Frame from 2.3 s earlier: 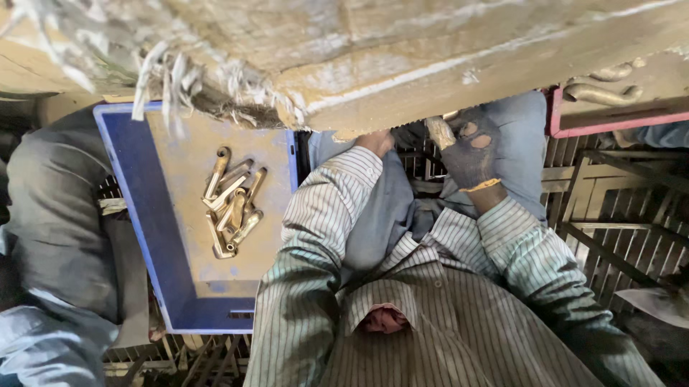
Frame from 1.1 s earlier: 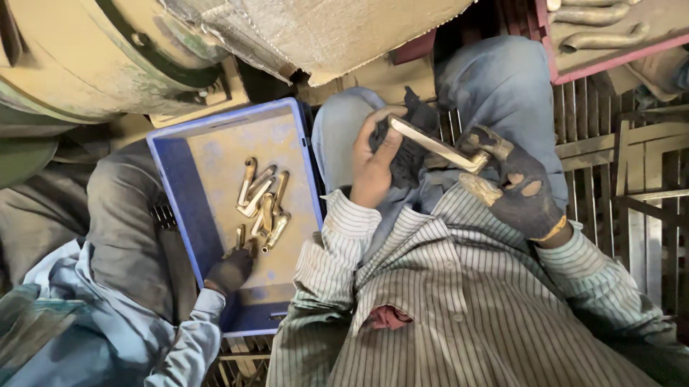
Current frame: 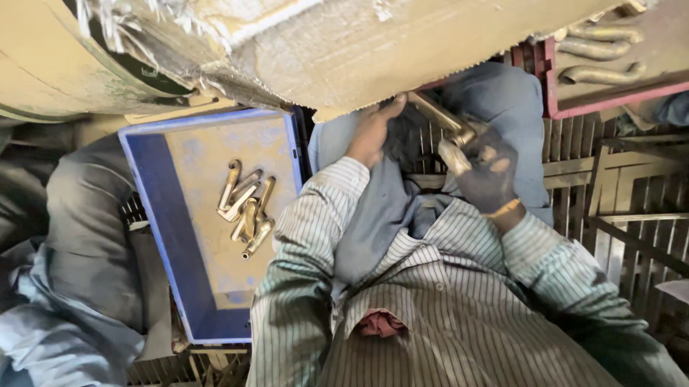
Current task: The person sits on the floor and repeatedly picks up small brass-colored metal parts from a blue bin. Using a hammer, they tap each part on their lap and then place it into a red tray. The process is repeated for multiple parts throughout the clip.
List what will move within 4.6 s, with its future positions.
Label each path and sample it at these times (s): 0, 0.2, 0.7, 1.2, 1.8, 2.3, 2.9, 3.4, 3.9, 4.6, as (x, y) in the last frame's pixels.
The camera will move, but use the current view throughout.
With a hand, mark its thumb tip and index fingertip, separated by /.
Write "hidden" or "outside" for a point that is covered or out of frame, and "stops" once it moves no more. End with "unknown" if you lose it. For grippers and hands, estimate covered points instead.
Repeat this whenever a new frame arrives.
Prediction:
flat brass faucet spout: (439, 116) (442, 113) (446, 117) (435, 113) (421, 108) (438, 179) (313, 161) (240, 192) (250, 188) (250, 188)
flat brass faucet spout: hidden hidden hidden hidden hidden hidden hidden hidden (609, 20) (463, 190)
black rag: (404, 134) (410, 133) (413, 142) (411, 142) (407, 137) (400, 184) (302, 193) (254, 230) (310, 185) (413, 206)
left hand: (400, 101)/(397, 96) (392, 99)/(395, 96) (394, 95)/(396, 87) (392, 96)/(396, 89) (399, 99)/(405, 95) (388, 173)/(392, 150) (283, 181)/(274, 170) (234, 214)/(242, 212) (323, 191)/(304, 170) (415, 174)/(421, 164)
right hand: (444, 145)/(457, 131) (435, 131)/(448, 119) (423, 117)/(437, 112) (414, 112)/(420, 107) (428, 129)/(441, 108) (462, 212)/(481, 171) (489, 167)/(499, 146) (549, 27)/(571, 5) (595, 49)/(585, 27) (497, 194)/(473, 170)

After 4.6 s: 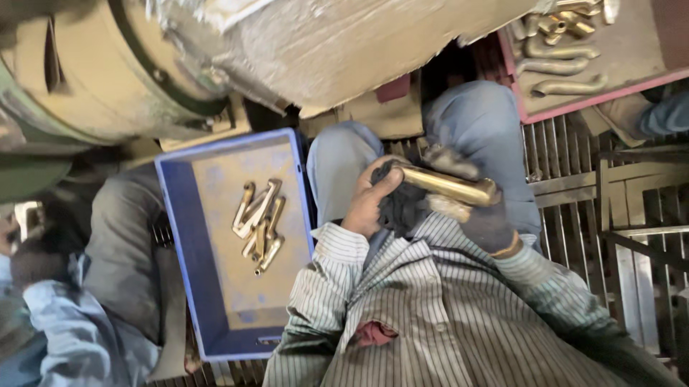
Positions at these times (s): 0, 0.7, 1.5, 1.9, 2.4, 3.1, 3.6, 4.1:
flat brass faucet spout: (444, 185) (419, 130) hidden hidden (428, 166) (423, 148) (417, 126) hidden
black rag: (401, 202) (398, 150) (405, 155) (402, 153) (396, 182) (401, 165) (402, 156) (405, 161)
left hand: (398, 172)/(405, 166) (393, 121)/(399, 118) (384, 122)/(382, 116) (385, 123)/(387, 122) (394, 157)/(398, 151) (396, 134)/(404, 128) (392, 126)/(396, 122) (383, 120)/(387, 113)
right hand: (472, 184)/(452, 168) (425, 156)/(442, 132) (404, 125)/(410, 120) (396, 119)/(403, 114) (445, 176)/(442, 158) (427, 180)/(439, 158) (395, 127)/(405, 117) (393, 129)/(399, 122)

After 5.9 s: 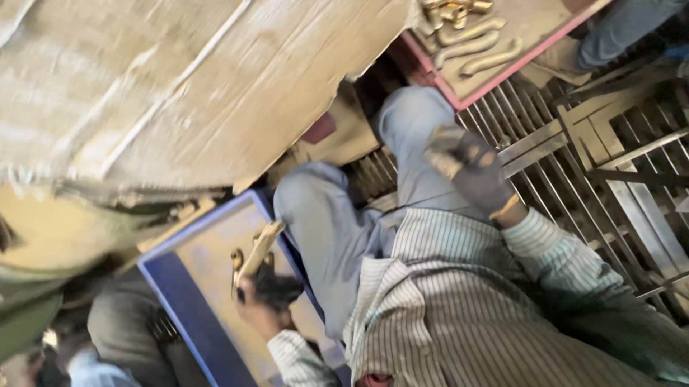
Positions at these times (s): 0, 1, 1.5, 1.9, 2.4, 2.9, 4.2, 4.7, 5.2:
flat brass faucet spout: (258, 253) hidden hidden (278, 268) stops
round curved brass spout: hidden hidden (477, 48) (418, 162) (371, 210) (380, 177) (357, 133) (372, 130) (358, 136)
black rag: (277, 288) (274, 269) (281, 252) (361, 212) (355, 235) (357, 205) (347, 175) (353, 174) (352, 166)
left hand: (247, 282)/(248, 271) (265, 263)/(265, 258) (295, 243)/(281, 239) (358, 212)/(351, 196) (361, 223)/(354, 206) (359, 205)/(346, 182) (338, 162)/(334, 151) (344, 160)/(339, 151) (349, 159)/(339, 144)
right hand: (436, 161)/(434, 151) (401, 33)/(397, 28) (504, 44)/(498, 38) (440, 152)/(426, 133) (384, 218)/(378, 206) (413, 169)/(398, 149) (374, 122)/(373, 124) (385, 124)/(375, 118) (383, 125)/(380, 114)

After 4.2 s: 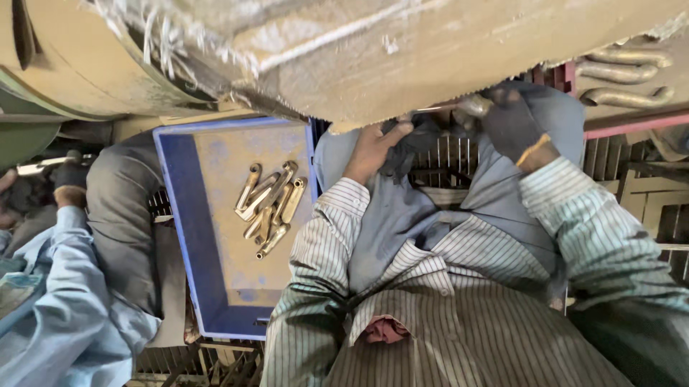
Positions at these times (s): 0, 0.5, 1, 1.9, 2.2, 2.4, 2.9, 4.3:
round curved brass spout: (444, 106) (461, 110) (448, 112) (459, 113) (465, 107) (466, 115) (472, 140) (450, 104)
black rag: (409, 145) (415, 147) (421, 139) (432, 139) (432, 140) (429, 139) (418, 141) (415, 139)
left hand: (408, 127)/(408, 113) (415, 128)/(411, 115) (424, 131)/(419, 109) (433, 129)/(430, 112) (433, 123)/(427, 107) (431, 117)/(427, 104) (421, 145)/(413, 124) (418, 119)/(412, 101)
right hand: (468, 103)/(464, 104) (478, 111)/(471, 99) (485, 115)/(487, 101) (499, 123)/(494, 114) (494, 115)/(488, 112) (493, 122)/(495, 126) (504, 159)/(523, 135) (482, 111)/(487, 104)

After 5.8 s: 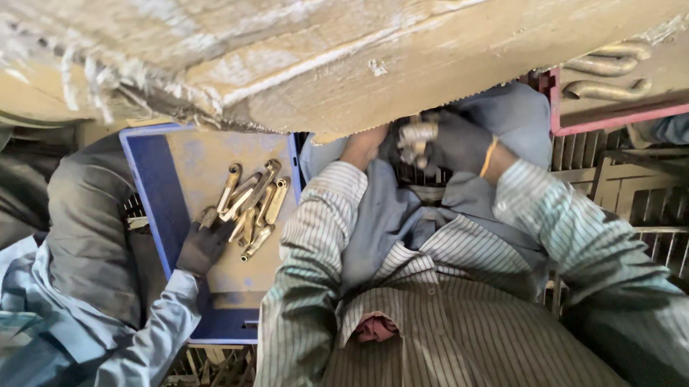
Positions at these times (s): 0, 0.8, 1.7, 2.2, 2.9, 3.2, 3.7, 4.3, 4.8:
round curved brass spout: (415, 129) (421, 123) (425, 118) (427, 142) (432, 187) (365, 185) hidden hidden hidden
black rag: (392, 148) (396, 141) (405, 146) (405, 141) (426, 201) (364, 203) (269, 202) (315, 180) (302, 181)
left hand: (398, 104)/(393, 89) (394, 101)/(392, 89) (410, 118)/(402, 100) (409, 104)/(406, 92) (445, 209)/(428, 162) (356, 192)/(345, 168) (238, 195)/(248, 185) (331, 181)/(315, 161) (324, 179)/(297, 163)
right hand: (411, 133)/(410, 140) (412, 133)/(420, 147) (436, 141)/(446, 133) (458, 124)/(459, 115) (461, 203)/(473, 171) (443, 200)/(460, 177) (475, 184)/(486, 171) (469, 182)/(478, 172) (559, 34)/(575, 21)

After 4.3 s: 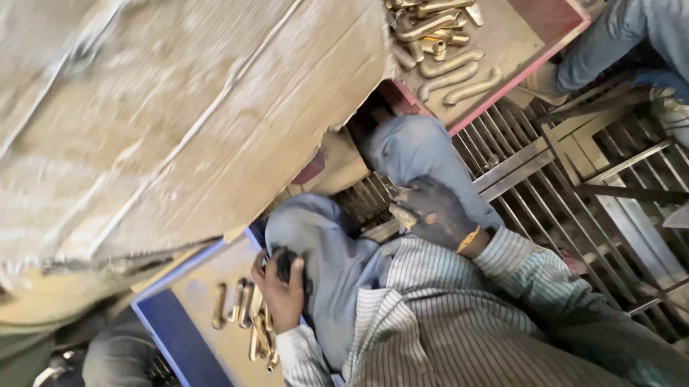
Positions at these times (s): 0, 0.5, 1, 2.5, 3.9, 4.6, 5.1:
flat brass faucet spout: hidden hidden (392, 48) (361, 192) hidden (363, 229) (369, 233)
black rag: (286, 267) (276, 272) (274, 272) (351, 209) (364, 195) (344, 240) (345, 246)
left hand: (300, 261)/(281, 251) (293, 262)/(267, 259) (289, 262)/(266, 262) (337, 183)/(344, 174) (346, 178)/(339, 163) (326, 233)/(327, 214) (330, 242)/(330, 219)
right hand: (396, 208)/(397, 197) (412, 75)/(416, 62) (397, 65)/(402, 52) (367, 228)/(371, 211) (335, 181)/(343, 174) (398, 256)/(393, 217) (404, 261)/(398, 220)

